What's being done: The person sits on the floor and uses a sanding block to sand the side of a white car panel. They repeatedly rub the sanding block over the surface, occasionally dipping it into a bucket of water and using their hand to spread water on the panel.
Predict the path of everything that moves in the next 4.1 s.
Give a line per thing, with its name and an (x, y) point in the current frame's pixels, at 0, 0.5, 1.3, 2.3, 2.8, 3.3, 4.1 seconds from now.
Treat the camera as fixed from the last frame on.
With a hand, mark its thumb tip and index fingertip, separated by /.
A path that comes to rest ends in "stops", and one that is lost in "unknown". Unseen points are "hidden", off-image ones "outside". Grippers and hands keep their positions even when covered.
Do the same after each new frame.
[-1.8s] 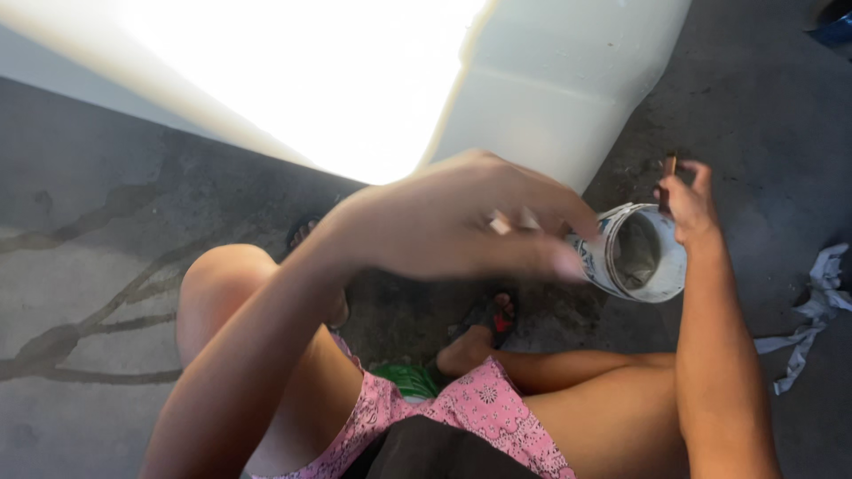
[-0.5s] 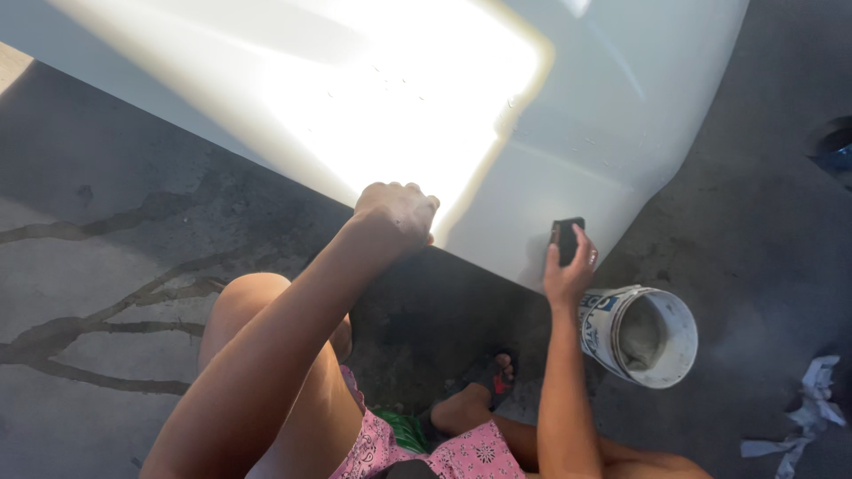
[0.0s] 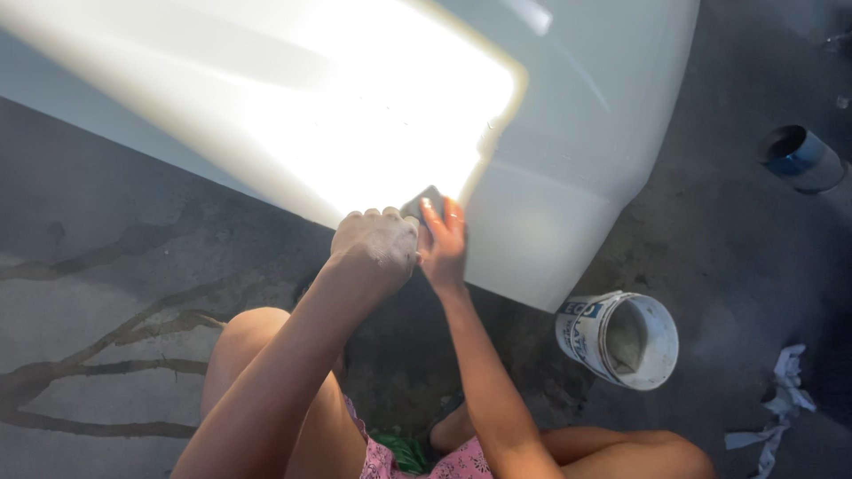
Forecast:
black sanding block: (425, 208) (335, 195) (513, 202) (493, 214) (544, 234) (420, 215) (505, 220)
left hand: (418, 255)/(399, 238) (404, 242)/(384, 221) (400, 257)/(387, 222) (454, 255)/(482, 206) (530, 265)/(561, 252) (415, 243)/(442, 222) (490, 245)/(515, 229)
right hand: (424, 228)/(427, 205) (336, 207)/(343, 183) (503, 219)/(520, 199) (480, 232)/(486, 197) (580, 347)/(582, 311) (605, 342)/(611, 306) (560, 335)/(565, 293)

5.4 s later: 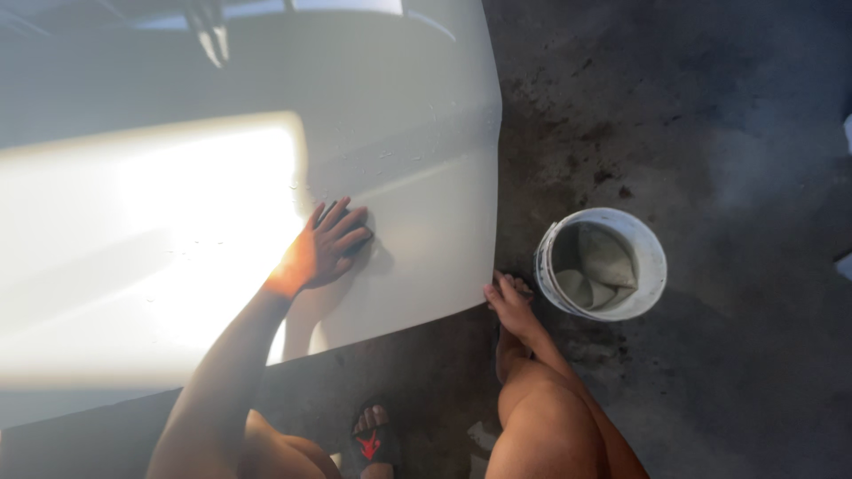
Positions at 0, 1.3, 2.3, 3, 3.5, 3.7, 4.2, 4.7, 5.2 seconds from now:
black sanding block: (343, 232) (354, 279) (474, 216) (438, 265) (472, 270) (378, 330) (354, 335) (386, 323) (425, 277)
left hand: (349, 260)/(364, 229) (356, 313)/(389, 276) (473, 252)/(498, 228) (441, 303)/(468, 272) (474, 314)/(498, 286) (380, 374)/(413, 334) (359, 370)/(389, 340) (385, 368)/(421, 337) (419, 320)/(450, 296)
right hand: (483, 278)/(483, 263) (465, 292)/(467, 299) (481, 285)/(463, 291) (486, 285)/(468, 291) (504, 281)/(488, 288) (487, 285)/(472, 294) (487, 284)/(468, 290) (492, 287)/(471, 292) (496, 286)/(470, 293)

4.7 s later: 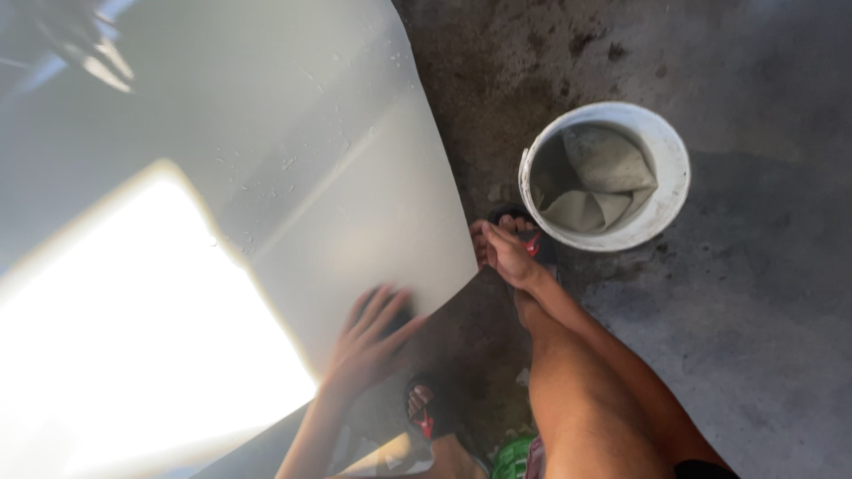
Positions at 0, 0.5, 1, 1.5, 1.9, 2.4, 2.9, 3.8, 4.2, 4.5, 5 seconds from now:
black sanding block: (382, 314) (402, 250) (434, 168) (398, 183) (315, 303) (351, 231) (411, 131) (353, 287) (376, 211) (375, 220) (365, 296)
left hand: (400, 356)/(422, 315) (415, 296)/(436, 260) (448, 211)/(466, 173) (412, 226)/(429, 188) (343, 325)/(357, 289) (375, 261)/(386, 226) (430, 163)/(446, 128) (378, 312)/(391, 278) (405, 246)/(416, 204) (402, 248)/(412, 211) (396, 323)/(407, 286)
right hand: (486, 221)/(466, 235) (490, 219)/(466, 236) (489, 224)/(471, 236) (485, 232)/(470, 248) (485, 237)/(471, 254) (485, 236)/(473, 253) (487, 237)/(475, 251) (479, 245)/(469, 262) (476, 239)/(466, 259) (475, 244)/(468, 264) (474, 246)/(469, 265)

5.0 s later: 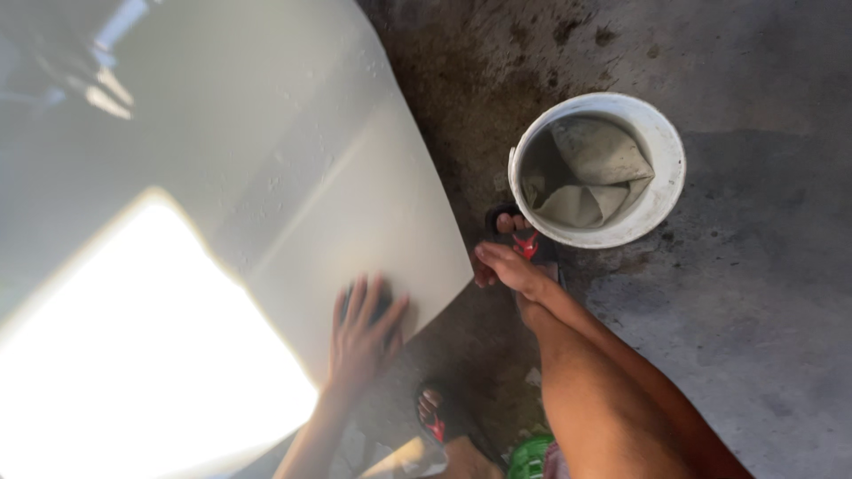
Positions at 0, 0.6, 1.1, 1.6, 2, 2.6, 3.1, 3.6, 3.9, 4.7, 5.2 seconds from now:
black sanding block: (367, 305) (413, 287) (428, 301) (432, 278) (442, 253) (409, 142) (388, 184) (370, 324) (390, 147) (487, 163) (560, 176)
left hand: (400, 329)/(408, 292) (444, 308)/(452, 271) (451, 334)/(466, 294) (458, 297)/(470, 255) (471, 285)/(478, 244) (438, 172)/(442, 128) (422, 198)/(422, 157) (398, 324)/(385, 296) (423, 173)/(422, 130) (611, 198)/(615, 172) (554, 151)/(584, 145)
right hand: (475, 244)/(471, 264) (476, 245)/(468, 261) (478, 244)/(467, 260) (479, 243)/(467, 256) (479, 243)/(472, 256) (484, 238)/(473, 250) (484, 240)/(474, 252) (484, 244)/(474, 256) (484, 233)/(471, 246) (514, 266)/(511, 247) (499, 271)/(486, 280)

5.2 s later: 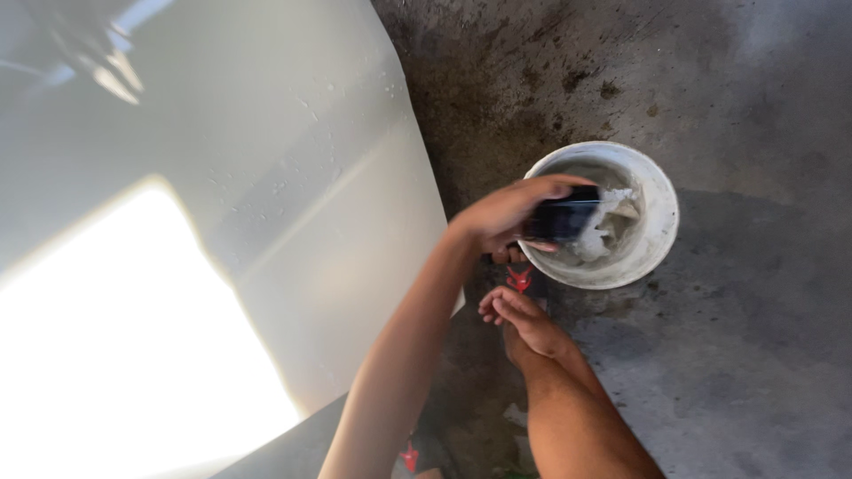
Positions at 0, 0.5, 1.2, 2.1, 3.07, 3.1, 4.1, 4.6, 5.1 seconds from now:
black sanding block: (564, 214) (280, 331) (282, 325) (433, 286) (391, 324) (420, 308) (291, 354) (235, 402) (238, 409)
left hand: (561, 190)/(589, 188) (302, 348)/(305, 315) (315, 333)/(294, 301) (460, 309)/(456, 269) (420, 326)/(406, 299) (449, 314)/(439, 285) (317, 349)/(286, 334) (260, 392)/(218, 383) (262, 398)/(220, 391)
right hand: (493, 301)/(480, 308) (494, 299)/(481, 306) (488, 302)/(478, 308) (487, 297)/(476, 301) (484, 291)/(472, 297) (484, 290)/(471, 296) (498, 291)/(485, 295) (517, 292)/(507, 294) (530, 293)/(521, 297)

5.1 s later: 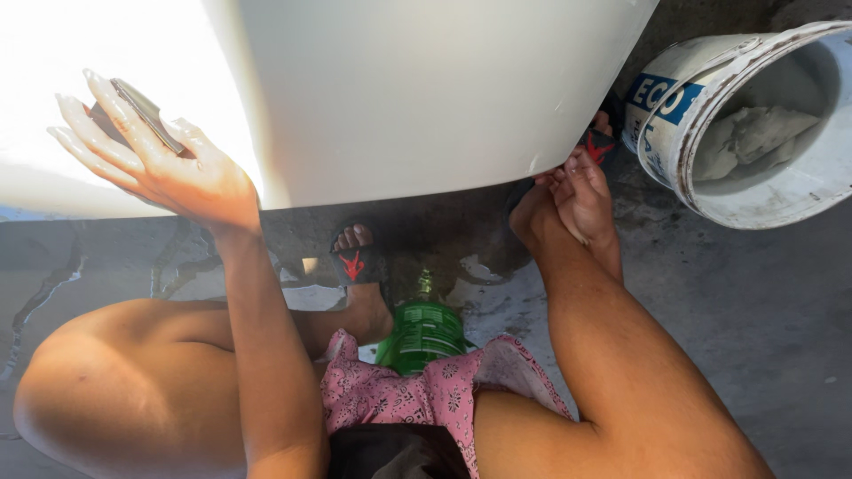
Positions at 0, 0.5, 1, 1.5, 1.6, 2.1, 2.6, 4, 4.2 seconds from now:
black sanding block: (136, 122) (513, 89) (165, 61) outside outside outside outside outside outside
left hand: (180, 122)/(100, 77) (521, 111)/(550, 60) (272, 53)/outside outside outside outside outside outside (197, 24)/outside
right hand: (572, 158)/(558, 156) (565, 158)/(555, 134) (575, 156)/(560, 149) (570, 147)/(552, 144) (571, 145)/(552, 143) (745, 112)/(714, 106) outside (269, 16)/outside outside

